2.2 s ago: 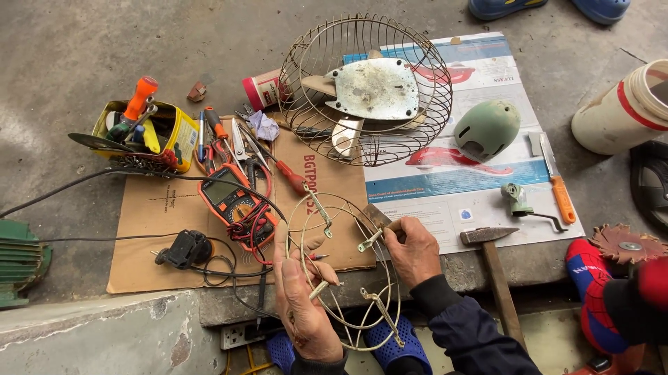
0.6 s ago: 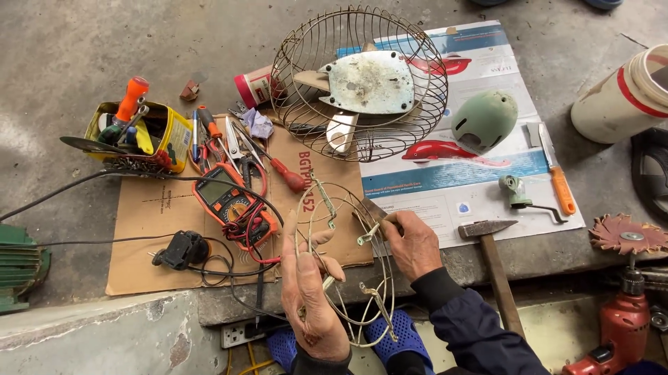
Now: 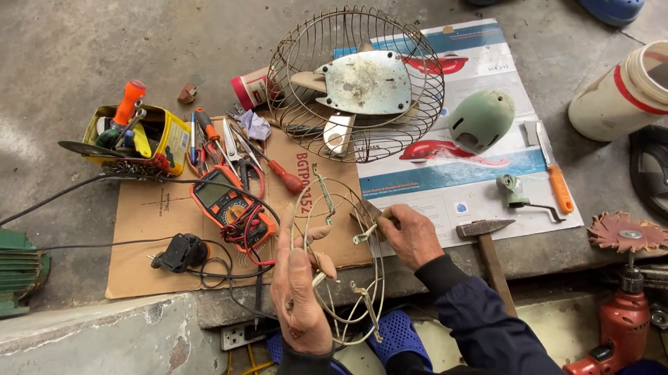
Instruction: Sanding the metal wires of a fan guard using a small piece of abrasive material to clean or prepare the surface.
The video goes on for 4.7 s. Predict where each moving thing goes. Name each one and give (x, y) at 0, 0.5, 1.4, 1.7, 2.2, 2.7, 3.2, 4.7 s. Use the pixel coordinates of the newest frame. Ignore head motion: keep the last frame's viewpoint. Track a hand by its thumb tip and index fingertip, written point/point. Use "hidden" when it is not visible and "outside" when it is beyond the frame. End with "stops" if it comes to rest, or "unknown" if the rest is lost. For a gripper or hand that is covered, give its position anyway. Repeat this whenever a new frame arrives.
small round wire fan guard with brackets: (336, 260) (332, 256) (327, 257) (326, 257) (344, 253) (345, 250) (345, 249) (318, 249)
left hand: (293, 254)/(287, 211) (285, 249)/(298, 207) (264, 251)/(268, 209) (260, 251)/(265, 210) (309, 238)/(295, 194) (303, 233)/(293, 188) (290, 217)/(289, 180) (245, 232)/(250, 196)

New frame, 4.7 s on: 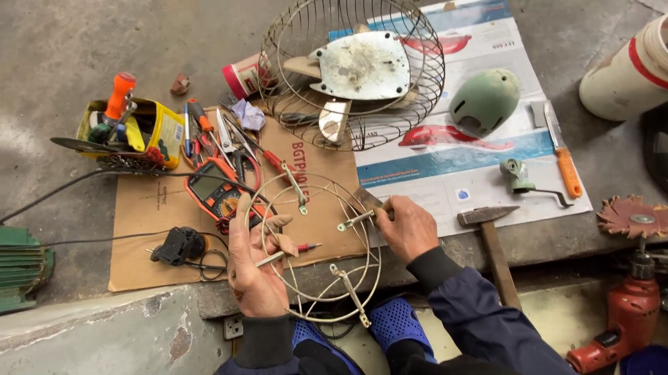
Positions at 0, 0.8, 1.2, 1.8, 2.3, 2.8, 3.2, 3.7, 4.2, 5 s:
small round wire fan guard with brackets: (313, 247) (313, 249) (314, 247) (314, 248) (313, 247) (325, 246) (335, 246) (338, 235) (373, 238) (378, 229)
small piece of sandpaper: (382, 208) (379, 206) (379, 208) (380, 209) (384, 212) (383, 207) (380, 205) (390, 227) (384, 226) (383, 221)
left hand: (238, 231)/(244, 194) (229, 229)/(244, 198) (228, 227)/(244, 197) (227, 227)/(244, 197) (234, 230)/(243, 196) (266, 227)/(260, 187) (281, 222)/(274, 181) (318, 178)/(308, 145) (414, 187)/(395, 138) (401, 189)/(393, 150)
right hand: (380, 212)/(391, 221) (373, 210)/(383, 220) (378, 214)/(386, 219) (377, 213)/(387, 224) (380, 216)/(390, 224) (381, 209)/(389, 218) (378, 205)/(387, 212) (391, 228)/(393, 236) (382, 231)/(382, 224) (379, 224)/(381, 220)

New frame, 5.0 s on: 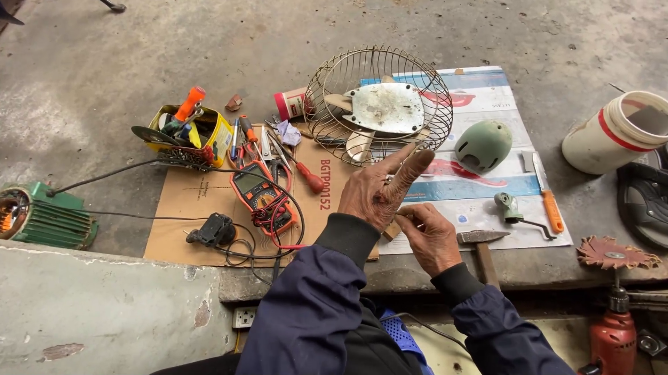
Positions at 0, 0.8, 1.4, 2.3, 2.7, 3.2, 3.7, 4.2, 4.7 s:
small round wire fan guard with brackets: (402, 200) (409, 183) (413, 183) (413, 181) (413, 183) (414, 179) (415, 179) (411, 181) (389, 199)
small piece of sandpaper: (400, 216) hidden hidden (397, 209) (397, 214) (403, 216) (401, 224) (399, 232) (397, 240)
left hand: (425, 160)/(418, 144) (416, 146)/(418, 152) (422, 140)/(422, 155) (424, 134)/(409, 180) (422, 134)/(410, 182) (427, 129)/(413, 180) (426, 135)/(416, 175) (420, 130)/(409, 180) (378, 133)/(379, 134)
right hand: (396, 218)/(398, 214) (396, 213)/(400, 223) (399, 211)/(398, 220) (393, 210)/(395, 218) (396, 216)/(399, 222) (402, 220)/(404, 221) (401, 212)/(400, 218) (398, 214)/(399, 219) (391, 241)/(391, 244)

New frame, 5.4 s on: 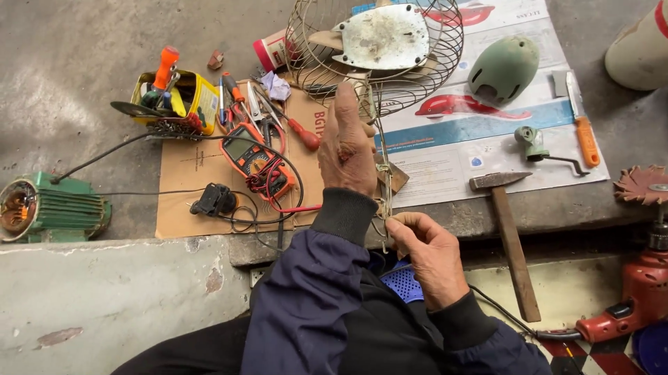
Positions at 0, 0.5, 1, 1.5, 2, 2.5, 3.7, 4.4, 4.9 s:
small round wire fan guard with brackets: (380, 167) (377, 170) (376, 167) (378, 163) (378, 162) (378, 150) (377, 150) (381, 158) (384, 169)
small piece of sandpaper: (389, 220) (390, 216) (392, 223) (392, 217) (406, 207) (400, 195) (394, 197) (395, 201) (398, 195)
left hand: (341, 96)/(368, 107) (341, 93)/(345, 97) (339, 94)/(343, 97) (358, 121)/(344, 83) (338, 95)/(348, 86) (334, 83)/(352, 88) (343, 84)/(350, 82) (343, 67)/(341, 77) (351, 70)/(346, 77)
right hand: (392, 228)/(388, 225) (391, 217)/(393, 225) (389, 224)/(393, 233) (392, 221)/(395, 227) (413, 210)/(408, 208) (415, 200)/(405, 190) (393, 203)/(394, 209) (396, 203)/(398, 216) (392, 198)/(400, 212)

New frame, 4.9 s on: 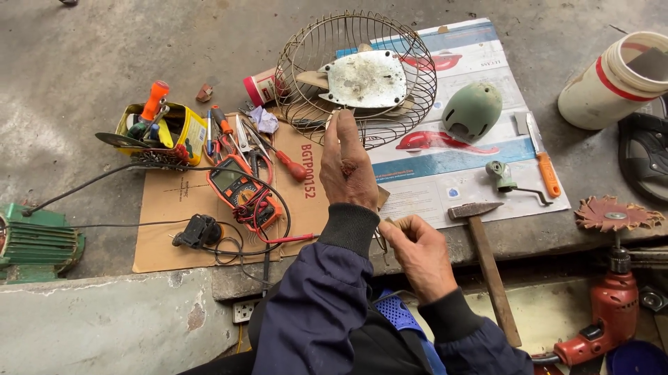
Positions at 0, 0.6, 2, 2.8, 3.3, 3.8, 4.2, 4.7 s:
small round wire fan guard with brackets: (374, 198) (375, 207) (378, 224) stops
right hand: (381, 225)/(389, 239) (395, 216)/(392, 220) (382, 230)/(386, 239) (380, 217)/(385, 224) (381, 223)/(386, 233) (380, 220)/(386, 229) (382, 216)/(386, 226) (382, 221)/(388, 230)

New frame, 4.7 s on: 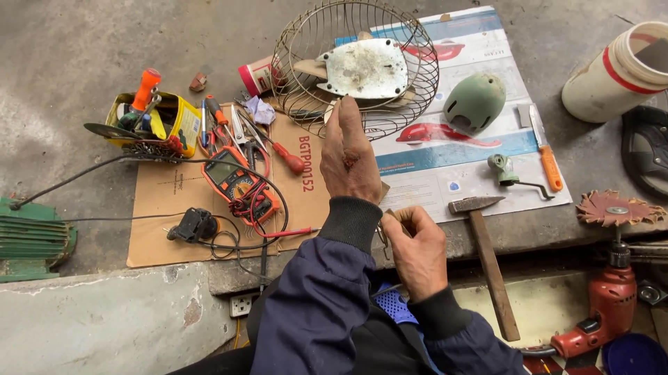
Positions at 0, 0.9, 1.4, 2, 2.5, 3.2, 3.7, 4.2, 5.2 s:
left hand: (344, 94)/(339, 98) (352, 85)/(345, 92) (360, 90)/(348, 94) (362, 90)/(350, 95) (359, 89)/(351, 94) (359, 88)/(351, 93) (357, 84)/(351, 91) (356, 83)/(352, 89) (366, 85)/(356, 90)

